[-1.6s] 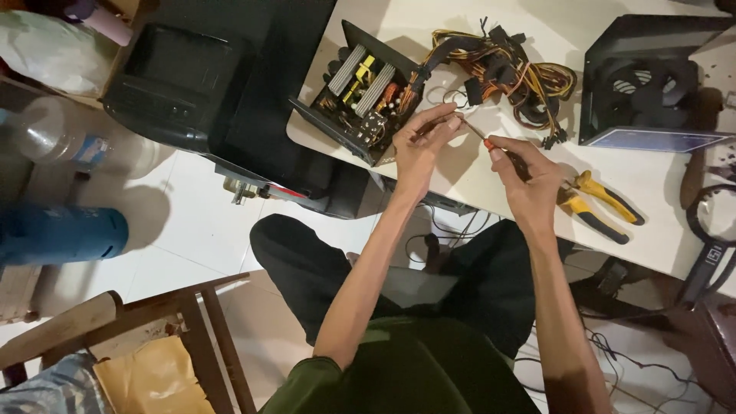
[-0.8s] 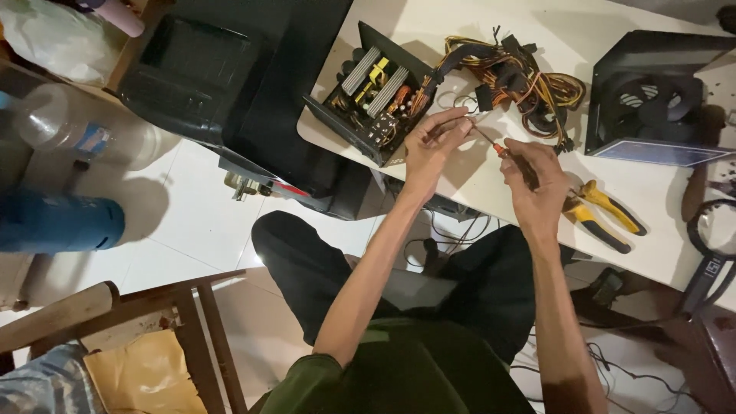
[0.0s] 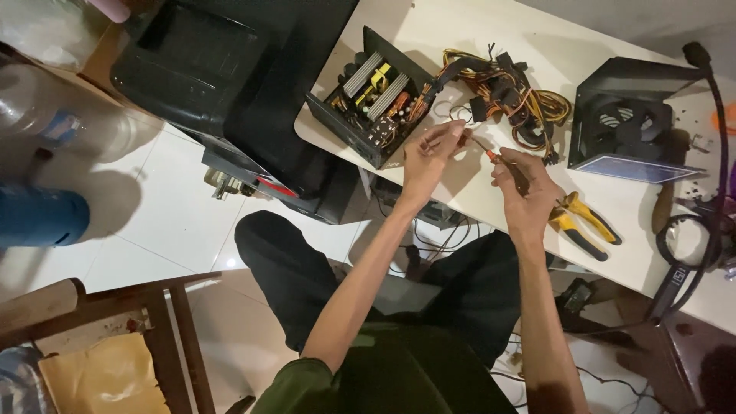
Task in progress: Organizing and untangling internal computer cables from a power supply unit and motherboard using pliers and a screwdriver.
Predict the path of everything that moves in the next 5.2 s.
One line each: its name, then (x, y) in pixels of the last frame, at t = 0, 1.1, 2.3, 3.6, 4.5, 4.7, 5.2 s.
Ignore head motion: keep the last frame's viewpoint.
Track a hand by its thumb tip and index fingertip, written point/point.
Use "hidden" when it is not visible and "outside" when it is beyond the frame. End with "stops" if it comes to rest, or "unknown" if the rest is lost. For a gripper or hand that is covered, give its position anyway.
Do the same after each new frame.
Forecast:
screwdriver with amber handle and orange collar: (497, 160) (500, 157) (500, 148) (483, 139) (483, 156) (486, 157) (484, 164)
left hand: (465, 130)/(466, 123) (464, 128)/(469, 133) (463, 127)/(472, 127) (446, 118)/(456, 118) (453, 123)/(460, 123) (462, 125)/(465, 125) (465, 132)/(470, 130)
right hand: (498, 166)/(504, 152) (501, 162)/(511, 151) (500, 153)/(519, 140) (484, 143)/(479, 132) (487, 160)/(484, 147) (485, 163)/(484, 148) (483, 167)/(486, 148)

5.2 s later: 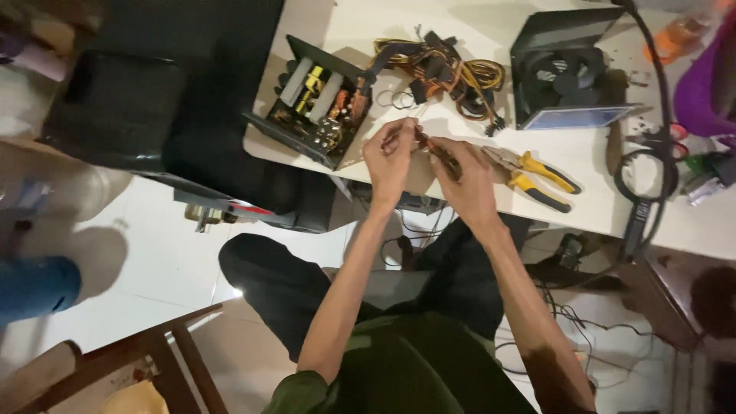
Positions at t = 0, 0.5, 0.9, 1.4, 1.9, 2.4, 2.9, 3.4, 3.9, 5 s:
left hand: (412, 123)/(418, 119) (410, 121)/(417, 120) (412, 124)/(420, 128) (414, 126)/(423, 128) (420, 126)/(428, 130) (418, 119)/(423, 121) (417, 121)/(421, 122) (416, 123)/(419, 118) (427, 119)/(434, 110) (417, 108)/(422, 111)
right hand: (435, 154)/(434, 134) (437, 159)/(436, 143) (444, 158)/(433, 139) (446, 150)/(418, 123) (445, 148)/(420, 125) (442, 150)/(421, 124) (442, 153)/(431, 136) (436, 145)/(430, 145) (436, 144)/(435, 131) (502, 164)/(503, 163)

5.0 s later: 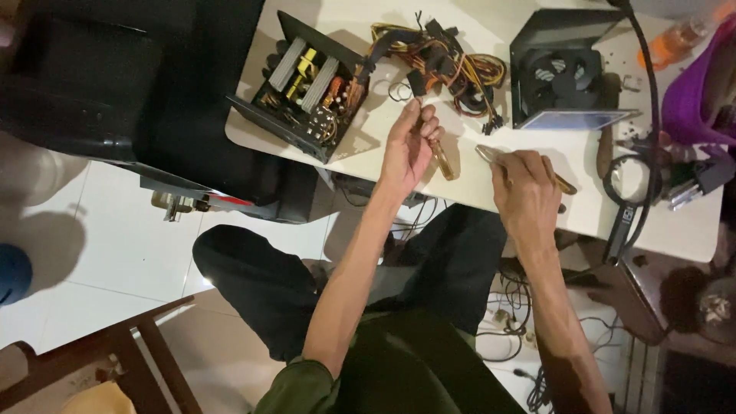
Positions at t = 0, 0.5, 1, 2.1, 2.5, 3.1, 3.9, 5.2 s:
screwdriver with amber handle and orange collar: (438, 151) (442, 151) (441, 153) (435, 140) (444, 146) (450, 144) (448, 133) (379, 62)
left hand: (414, 99)/(419, 103) (423, 102)/(428, 101) (424, 104)/(429, 101) (417, 106)/(421, 99) (422, 105)/(425, 103) (429, 105)/(432, 105) (397, 177)/(393, 154) (352, 92)/(348, 41)
right hand: (497, 162)/(499, 161) (500, 161)/(503, 163) (474, 135)/(475, 130) (433, 145)/(446, 131) (446, 152)/(447, 143) (456, 150)/(454, 144) (451, 141)/(454, 128) (394, 73)/(379, 56)

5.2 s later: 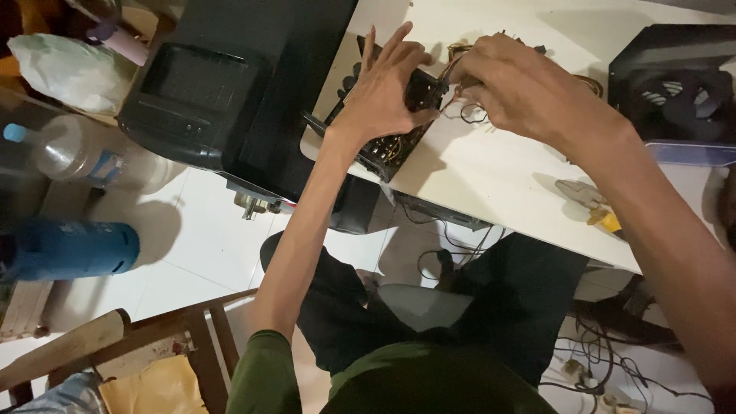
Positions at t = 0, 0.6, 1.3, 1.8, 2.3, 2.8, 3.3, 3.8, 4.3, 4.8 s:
screwdriver with amber handle and orange collar: (463, 87) (453, 90) (455, 100) (465, 107) (459, 105) (493, 106) (507, 107) (502, 106) (502, 114) (497, 118)
left hand: (430, 115)/(431, 66) (425, 110)/(426, 79) (428, 106)/(427, 80) (426, 109)/(429, 82) (423, 105)/(427, 78) (428, 108)/(431, 66) (442, 118)/(459, 111) (455, 116)/(460, 113) (461, 122)/(455, 118) (457, 118)/(459, 120)
right hand: (479, 98)/(465, 81) (469, 96)/(455, 83) (466, 99)/(467, 91) (465, 96)/(463, 93) (474, 99)/(467, 98) (494, 115)/(492, 105) (511, 119)/(507, 106) (506, 116)/(501, 96) (498, 126)/(495, 107) (492, 127)/(494, 111)

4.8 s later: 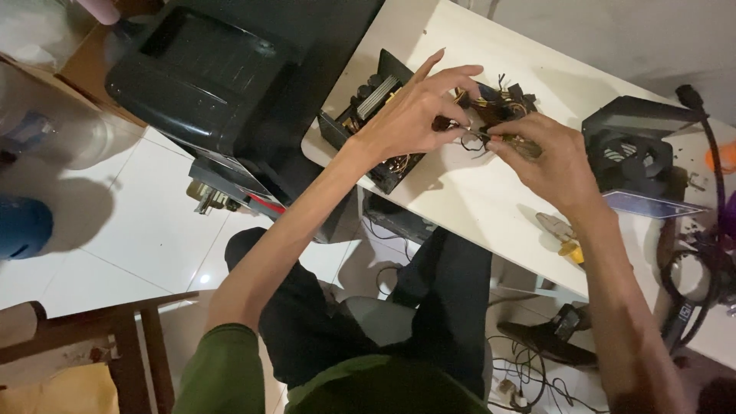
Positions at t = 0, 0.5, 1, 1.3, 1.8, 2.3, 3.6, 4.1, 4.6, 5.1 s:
screwdriver with amber handle and orange collar: (499, 139) (495, 132) (492, 132) (513, 123) (505, 107) (499, 104) (478, 112) (477, 113) (476, 107) (474, 103)
left hand: (462, 133)/(465, 135) (465, 129)/(468, 128) (468, 138)/(470, 120) (461, 151)/(475, 92) (446, 128)/(451, 89) (443, 130)/(437, 83) (430, 128)/(401, 37) (430, 128)/(402, 36) (434, 127)/(401, 38) (434, 127)/(407, 38)
right hand: (493, 147)/(497, 133) (483, 143)/(491, 127) (481, 140)/(492, 124) (511, 134)/(517, 116) (503, 122)/(508, 95) (494, 120)/(507, 83) (478, 121)/(485, 92) (478, 122)/(483, 94) (473, 122)/(475, 81) (463, 112)/(471, 80)

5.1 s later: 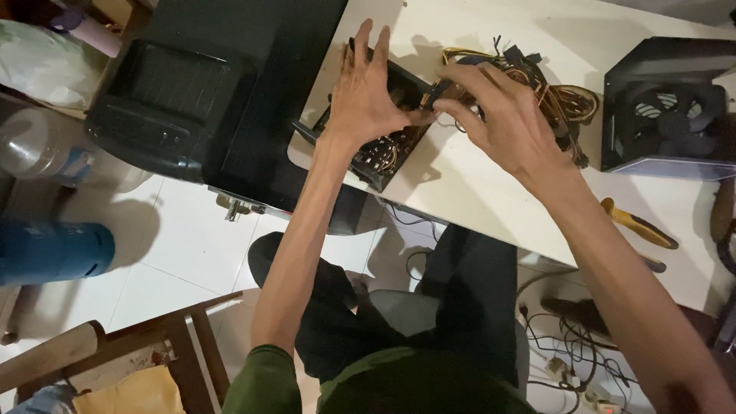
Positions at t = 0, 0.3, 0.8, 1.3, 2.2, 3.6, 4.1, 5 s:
left hand: (431, 118)/(385, 30) (442, 121)/(396, 34) (443, 112)/(434, 102) (441, 110)/(437, 94) (437, 116)/(438, 98) (434, 128)/(439, 104) (432, 120)/(434, 102) (434, 121)/(440, 100)
right hand: (441, 107)/(444, 72) (442, 106)/(439, 69) (438, 103)/(435, 55) (433, 96)/(451, 86) (445, 104)/(458, 82) (440, 109)/(469, 97) (442, 105)/(463, 84) (438, 103)/(460, 65)

